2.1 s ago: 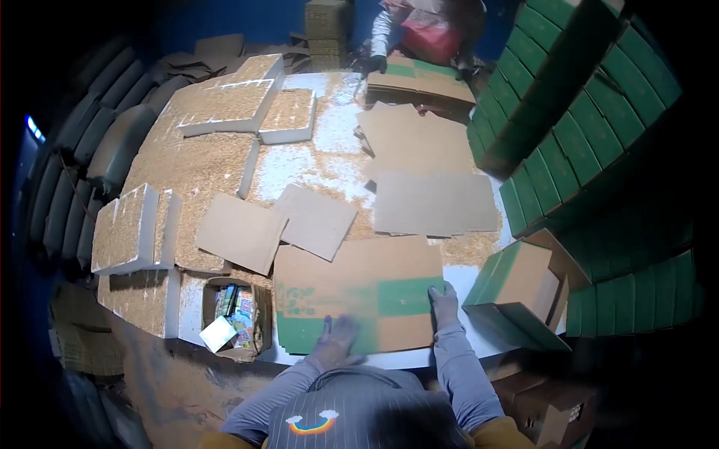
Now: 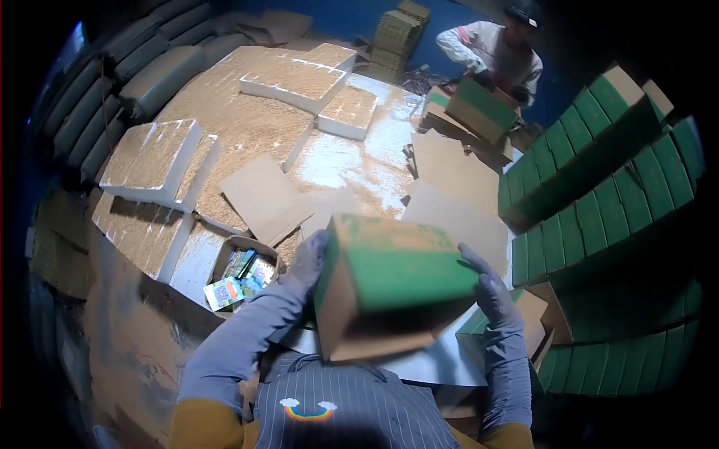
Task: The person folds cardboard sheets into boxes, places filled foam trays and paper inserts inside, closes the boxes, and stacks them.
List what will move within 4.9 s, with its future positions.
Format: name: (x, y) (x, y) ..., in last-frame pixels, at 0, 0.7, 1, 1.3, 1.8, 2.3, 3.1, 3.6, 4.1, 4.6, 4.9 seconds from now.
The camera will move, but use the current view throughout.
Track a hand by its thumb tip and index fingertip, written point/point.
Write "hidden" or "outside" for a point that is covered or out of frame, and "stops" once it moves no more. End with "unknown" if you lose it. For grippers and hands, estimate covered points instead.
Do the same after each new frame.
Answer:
green and brown cardboard box: (393, 286) (389, 303) (386, 308) (386, 305) (361, 357) (370, 292) (378, 301) (378, 301) (373, 302) (532, 399) (593, 399)
white foam tray of sawdust: (166, 157) (157, 152) (164, 147) (322, 188) (378, 290) (361, 313) (361, 313) hidden hidden hidden hidden
plain cardboard sheet: (264, 199) (264, 199) (264, 199) (264, 199) (264, 199) (264, 199) (440, 267) (382, 300) (369, 305) (515, 398) (573, 406)
colorful paper insert: (224, 293) (224, 293) (224, 293) (224, 293) (224, 293) (224, 293) (340, 267) hidden hidden hidden hidden
left hand: (338, 260)/(342, 247) (142, 170)/(144, 190) (154, 163)/(162, 173) (260, 195)/(271, 185) (335, 282)/(328, 248) (312, 293)/(316, 265) (320, 290)/(325, 274) (352, 304)/(359, 296) (347, 290)/(328, 267) (485, 297)/(475, 282) (517, 329)/(501, 302)
right hand: (469, 272)/(458, 254) (444, 272)/(431, 275) (442, 284)/(435, 283) (441, 271)/(438, 267) (439, 275)/(433, 271) (308, 204)/(315, 178) (436, 278)/(433, 258) (377, 337)/(372, 328) (401, 309)/(414, 304) (527, 440)/(532, 425) (575, 437)/(573, 426)

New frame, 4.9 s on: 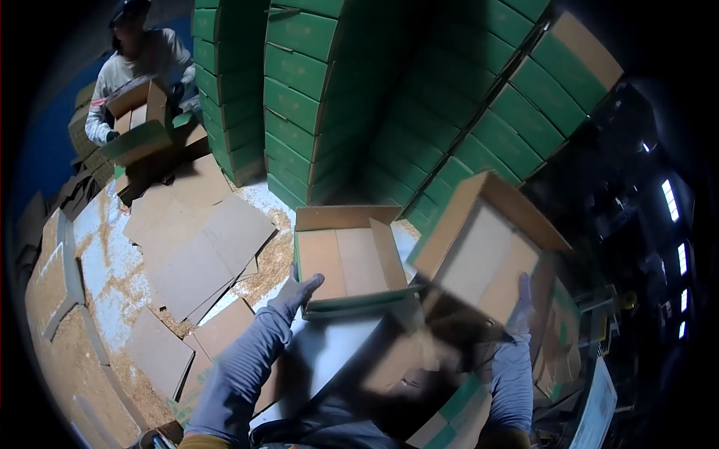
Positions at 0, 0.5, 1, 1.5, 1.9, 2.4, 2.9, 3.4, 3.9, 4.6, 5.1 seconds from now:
green and brown cardboard box: (485, 249) (352, 249) (329, 258) stops
green and brown cardboard box: (222, 342) (222, 342) (199, 399) (151, 396) (146, 434) (169, 430) (165, 418) (200, 399) (198, 396) (211, 393) (192, 406)
white foam tray of sawdust: hidden hidden hidden hidden hidden hidden hidden hidden hidden (138, 352) (204, 406)
plain cardboard sheet: (481, 253) (378, 245) hidden hidden hidden hidden hidden hidden hidden hidden hidden
left hand: (323, 276)/(293, 264) (279, 319)/(270, 303) (228, 427)/(205, 411) (131, 396)/(116, 382) (136, 411)/(133, 398) (170, 394)/(152, 378) (185, 435)/(173, 416) (109, 446)/outside unknown
right hand: (522, 275)/(507, 265) (404, 271)/(393, 273) (260, 346)/(262, 335) (244, 329)/(239, 303) (214, 390)/(211, 379) (250, 414)/(226, 409) (211, 362)/(212, 331) (209, 330)/(213, 332) (205, 330)/(212, 335) (204, 307)/(204, 302) (192, 349)/(194, 345)

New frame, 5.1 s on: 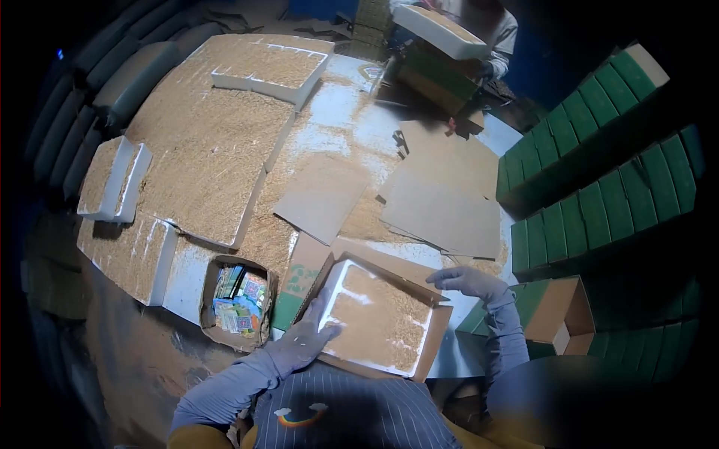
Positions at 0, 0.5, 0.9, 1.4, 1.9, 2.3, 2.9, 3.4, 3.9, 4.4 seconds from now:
green and brown cardboard box: (380, 314) (349, 298) (349, 298) (349, 298) (349, 298) (349, 298) (379, 310) (371, 308) (523, 438) (580, 333)
white foam tray of sawdust: (376, 320) (353, 311) (353, 311) hidden hidden hidden hidden hidden hidden hidden
plain cardboard sheet: (321, 199) (315, 207) (326, 184) (347, 229) (368, 276) (385, 312) (369, 312) (356, 308) hidden hidden
colorful paper insert: hidden (223, 303) (229, 307) (267, 304) (315, 298) (358, 291) hidden hidden hidden hidden
left hand: (337, 329)/(321, 294) (278, 324)/(273, 307) (239, 314)/(230, 302) unknown
right hand: (433, 281)/(423, 276) (303, 191)/(288, 188) (340, 168)/(333, 163) unknown

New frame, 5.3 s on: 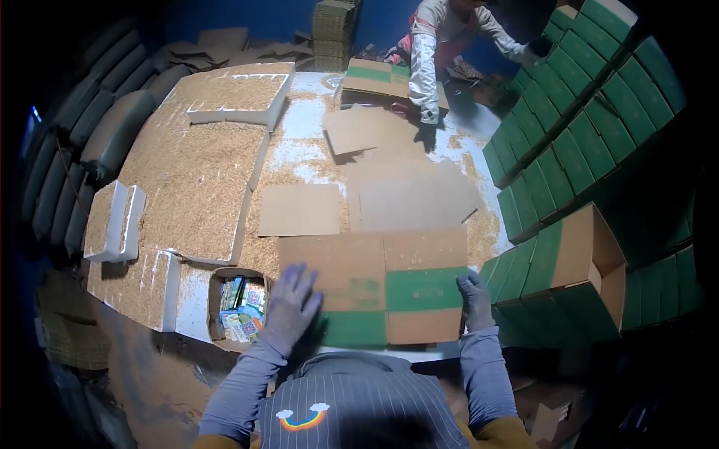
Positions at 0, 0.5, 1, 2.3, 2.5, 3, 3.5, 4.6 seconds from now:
green and brown cardboard box: (376, 287) (372, 309) (374, 306) (384, 284) (383, 288) (373, 294) (372, 354) (368, 297)
white foam tray of sawdust: (208, 228) (208, 228) (208, 228) (210, 232) (206, 228) (271, 198) (366, 287) (369, 293)
left hand: (320, 301)/(313, 276) (333, 293)/(323, 286) (366, 299)/(395, 294) (186, 246)/(187, 258) (193, 236)/(186, 255) (219, 219)/(237, 215) (314, 284)/(303, 265) (330, 299)/(316, 274)
right hand: (457, 279)/(457, 271) (434, 307)/(434, 291) (388, 340)/(382, 334) (444, 263)/(437, 265) (445, 266)/(437, 267) (424, 255)/(419, 246) (425, 264)/(418, 253) (413, 220)/(413, 202)

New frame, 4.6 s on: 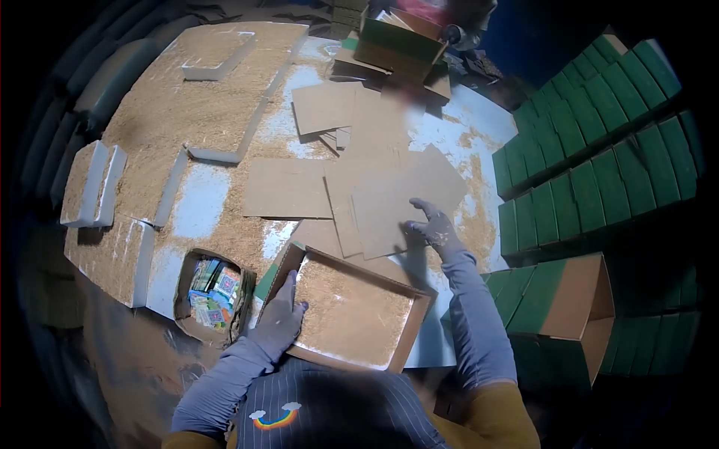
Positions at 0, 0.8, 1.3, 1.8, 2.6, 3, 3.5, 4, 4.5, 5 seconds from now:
green and brown cardboard box: (348, 312) (315, 317) (315, 317) (352, 315) (501, 436) (622, 381) (604, 311) stops
green and brown cardboard box: (275, 275) (275, 275) (275, 275) (275, 275) (275, 275) (275, 275) (360, 297) (294, 278) (288, 276) (274, 322)
white foam tray of sawdust: (351, 314) (275, 333) (275, 333) hidden hidden hidden hidden hidden hidden hidden
plain cardboard sheet: (404, 202) (418, 190) (356, 305) (345, 313) outside hidden hidden hidden hidden hidden
colorful paper insert: (209, 309) (208, 306) (254, 296) hidden hidden hidden hidden hidden hidden hidden
small carton of colorful inserts: (213, 295) (213, 295) (213, 295) (213, 295) (213, 295) (213, 295) (213, 295) (157, 278) (142, 267) (142, 267)
left hand: (306, 304)/(294, 273) (207, 312)/(203, 302) (274, 312)/(276, 299) (269, 287)/(272, 264) (492, 313)/(492, 280) (558, 317)/(536, 283) (396, 324)/(397, 293) (227, 299)/(215, 274) (205, 247)/(207, 232) (197, 288)/(196, 285)
right hand: (409, 224)/(412, 204) (447, 216)/(451, 206) (359, 356)/(355, 350) (420, 322)/(422, 306) outside/(484, 437) (605, 413)/(602, 400) (479, 370)/(473, 366) (372, 283)/(372, 279) (399, 297)/(414, 274) (318, 342)/(319, 331)

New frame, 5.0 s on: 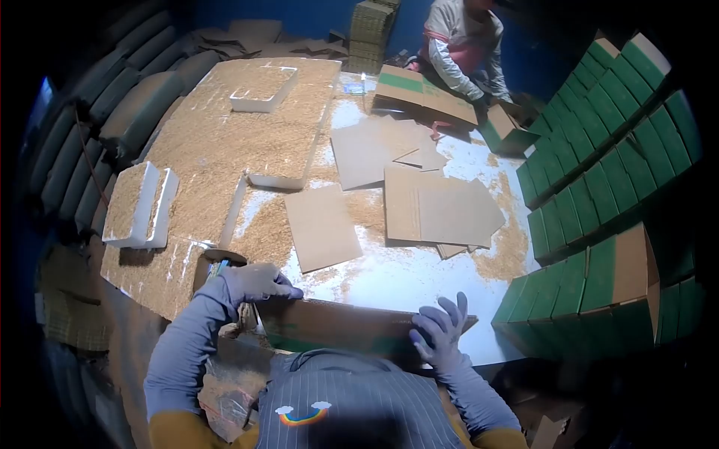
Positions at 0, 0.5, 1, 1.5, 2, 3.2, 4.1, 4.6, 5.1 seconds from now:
green and brown cardboard box: (359, 328) (369, 305) (385, 309) (379, 299) (392, 297) (384, 298) (362, 303) stops
white foam tray of sawdust: (281, 157) (281, 157) (281, 157) (281, 157) (281, 157) (226, 169) (386, 293) (324, 295) (324, 295)
left hand: (299, 295)/(290, 295) (325, 304)/(350, 275) (357, 248)/(375, 231) (337, 324)/(357, 302) (312, 217)/(310, 223) (187, 185)/(197, 182) (337, 285)/(323, 262) (269, 280)/(264, 267) (216, 301)/(212, 292)
right hand: (413, 333)/(417, 321) (380, 337)/(385, 330) (440, 367)/(419, 337) (432, 284)/(435, 268) (454, 275)/(449, 275) (451, 280)/(443, 278) (435, 257)/(431, 255) (450, 234)/(452, 219) (480, 239)/(483, 230)

